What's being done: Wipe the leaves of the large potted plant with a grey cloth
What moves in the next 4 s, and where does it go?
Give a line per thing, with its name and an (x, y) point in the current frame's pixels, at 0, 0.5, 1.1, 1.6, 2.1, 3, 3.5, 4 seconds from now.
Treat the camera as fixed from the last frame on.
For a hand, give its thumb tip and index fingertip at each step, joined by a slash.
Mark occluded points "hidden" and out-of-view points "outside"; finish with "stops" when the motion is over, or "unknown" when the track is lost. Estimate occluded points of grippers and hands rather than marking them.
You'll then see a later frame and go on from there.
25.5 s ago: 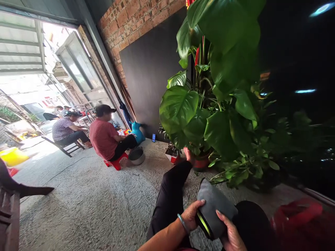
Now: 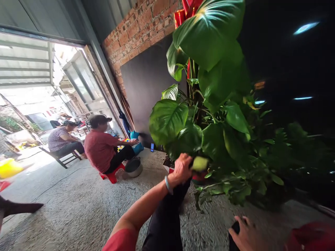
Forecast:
grey cloth with yellow-green underside: (195, 166) (199, 145) (218, 147) (264, 118) (213, 204) (230, 187) (232, 173) (211, 179)
left hand: (191, 168)/(193, 163) (199, 157)/(202, 151) (210, 158)/(215, 153) (239, 126)/(244, 119) (210, 196)/(213, 191) (228, 185)/(230, 189) (227, 177)/(231, 177) (207, 178)/(210, 179)

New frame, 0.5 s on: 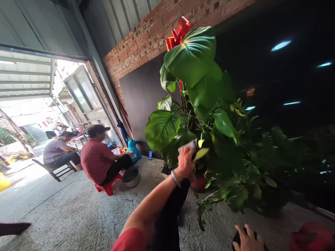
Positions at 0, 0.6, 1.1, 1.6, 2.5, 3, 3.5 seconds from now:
grey cloth with yellow-green underside: (193, 150) (210, 151) (243, 124) (209, 207) (225, 190) (225, 176) (207, 183)
left hand: (194, 161)/(196, 155) (204, 162)/(208, 157) (224, 131)/(228, 125) (205, 200)/(208, 195) (223, 188)/(225, 192) (221, 180)/(225, 180) (203, 183)/(206, 183)

